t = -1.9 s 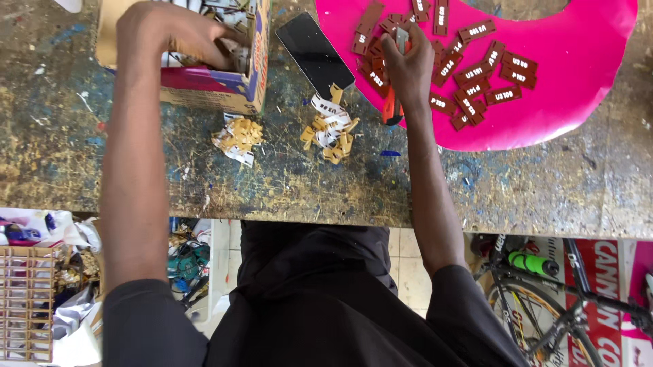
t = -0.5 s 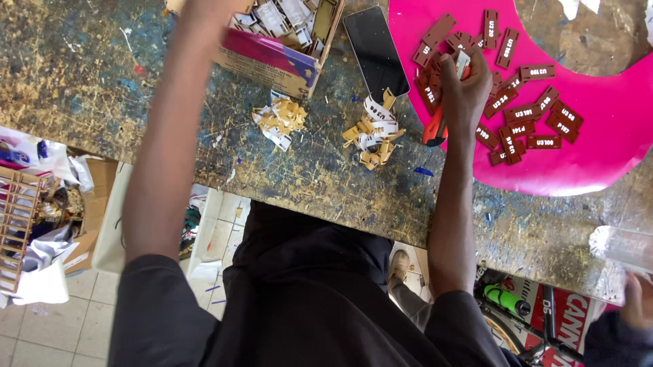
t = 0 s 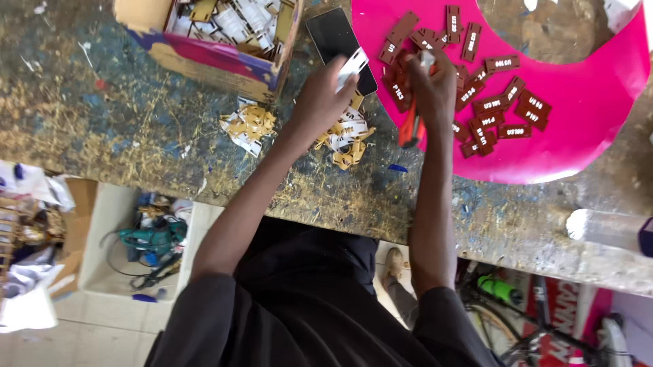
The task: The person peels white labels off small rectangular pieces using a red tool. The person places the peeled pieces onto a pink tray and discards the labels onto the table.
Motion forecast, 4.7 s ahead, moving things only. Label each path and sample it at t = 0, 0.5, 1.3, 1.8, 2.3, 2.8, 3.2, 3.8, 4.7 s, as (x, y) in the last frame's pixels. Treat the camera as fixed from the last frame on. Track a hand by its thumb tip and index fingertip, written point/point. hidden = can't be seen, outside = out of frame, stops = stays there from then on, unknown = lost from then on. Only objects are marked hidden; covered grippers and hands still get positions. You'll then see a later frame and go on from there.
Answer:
red utility knife: (416, 104) (356, 143) (276, 129) (291, 140) (376, 115) (397, 108) (405, 103) (407, 92) (407, 83)
brown P 103 tag with tan back: (352, 67) (330, 135) (227, 131) (219, 110) (140, 112) (249, 120) (358, 93) (370, 58) (368, 60)
tan slotted rectangular tag: hidden hidden hidden hidden hidden (259, 112) (332, 141) stops
loose pile of white and tan label scraps: (347, 135) (339, 141) (241, 117) (246, 114) hidden hidden hidden hidden hidden
clump of tan and white label scraps: (249, 125) (249, 125) (243, 132) (239, 116) (191, 112) stops
left hand: (355, 75)/(350, 72) (329, 149)/(328, 127) (246, 155)/(215, 107) (234, 126)/(217, 104) (155, 120)/(155, 109) (259, 133)/(259, 122) (367, 95)/(371, 94) (378, 54)/(384, 45) (380, 57)/(391, 44)
right hand: (405, 59)/(408, 56) (345, 148)/(347, 125) (247, 126)/(254, 110) (260, 133)/(253, 100) (357, 74)/(356, 69) (408, 57)/(409, 72) (435, 56)/(412, 64) (400, 54)/(392, 71) (395, 59)/(390, 74)

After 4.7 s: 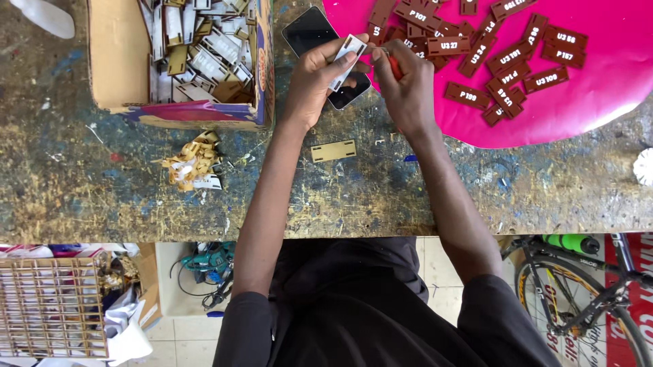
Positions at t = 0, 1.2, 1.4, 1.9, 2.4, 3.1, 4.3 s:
brown P 103 tag with tan back: (346, 62) (346, 63) (345, 63) (348, 63) (350, 65) (353, 60) (366, 56)
left hand: (357, 56)/(366, 37) (358, 61)/(368, 39) (356, 65)/(367, 45) (360, 63)/(372, 41) (364, 68)/(373, 43) (369, 65)/(368, 36) (367, 61)/(374, 38)
right hand: (374, 53)/(374, 68) (370, 53)/(370, 69) (367, 56)/(373, 81) (374, 55)/(376, 72) (373, 55)/(377, 72) (371, 62)/(381, 72) (373, 69)/(376, 70)

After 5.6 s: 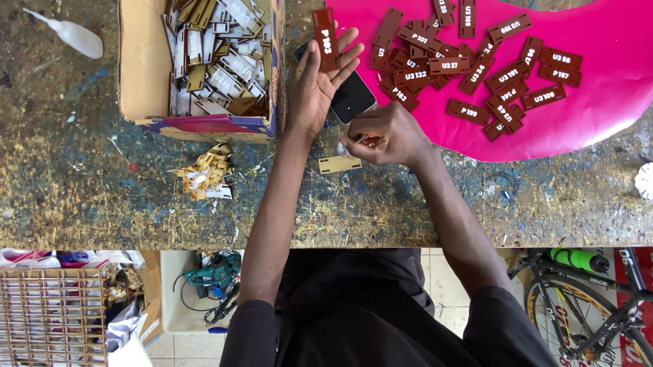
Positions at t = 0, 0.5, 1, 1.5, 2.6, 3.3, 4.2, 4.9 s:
red utility knife: (371, 140) (388, 111) (378, 120) (412, 99) (387, 117) (388, 115) stops
brown P 103 tag with tan back: (325, 40) (343, 52) (344, 44) (369, 65) (379, 60) (382, 60) (361, 47) (360, 49)
single white and tan label film: (347, 141) (355, 115) (347, 177) stops
left hand: (313, 48)/(334, 29) (336, 55)/(345, 46) (337, 55)/(336, 50) (363, 76)/(360, 64) (366, 71)/(379, 41) (369, 76)/(382, 43) (353, 65)/(354, 30) (349, 63)/(356, 34)
right hand: (339, 140)/(351, 143) (357, 110)/(358, 109) (345, 125)/(357, 123) (388, 67)/(395, 75) (379, 72)/(379, 79) (379, 70)/(381, 80) (375, 74)/(383, 86) (374, 74)/(381, 87)

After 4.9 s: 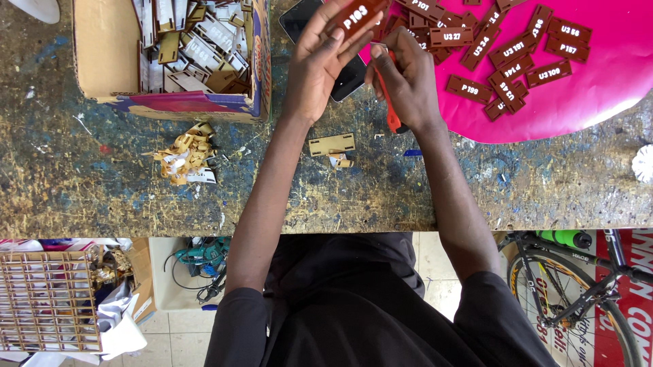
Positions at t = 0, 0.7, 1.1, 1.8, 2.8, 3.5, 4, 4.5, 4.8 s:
brown P 103 tag with tan back: (356, 16) (379, 32) stops
left hand: (343, 34)/outside (364, 46)/(379, 12) stops
right hand: (371, 47)/(378, 62) (386, 40)/(378, 59) stops

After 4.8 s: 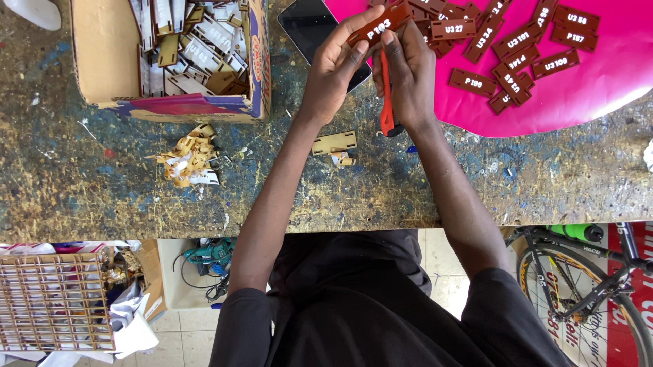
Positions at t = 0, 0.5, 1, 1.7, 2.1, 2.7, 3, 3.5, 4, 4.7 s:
red utility knife: (386, 88) (387, 88) (387, 87) (387, 88) (387, 88) (405, 75) (388, 72) (398, 63) (393, 76) (392, 82)
brown P 103 tag with tan back: (380, 26) (382, 28) (382, 29) (354, 11) (350, 26) (385, 26) (354, 28) (335, 12) (347, 16) (348, 15)
left hand: (366, 45)/(379, 10) (368, 46)/(378, 11) (369, 46)/(379, 12) (342, 33)/outside (340, 32)/(343, 14) (343, 32)/(360, 26) (348, 37)/(360, 13) (346, 32)/(352, 9) (357, 39)/(365, 22) (362, 41)/(369, 26)
right hand: (385, 35)/(382, 52) (387, 36)/(383, 51) (386, 36)/(381, 49) (375, 39)/(380, 48) (391, 27)/(387, 36) (398, 25)/(403, 31) (355, 63)/(369, 44) (379, 40)/(378, 54) (374, 41)/(374, 64) (374, 39)/(375, 66)

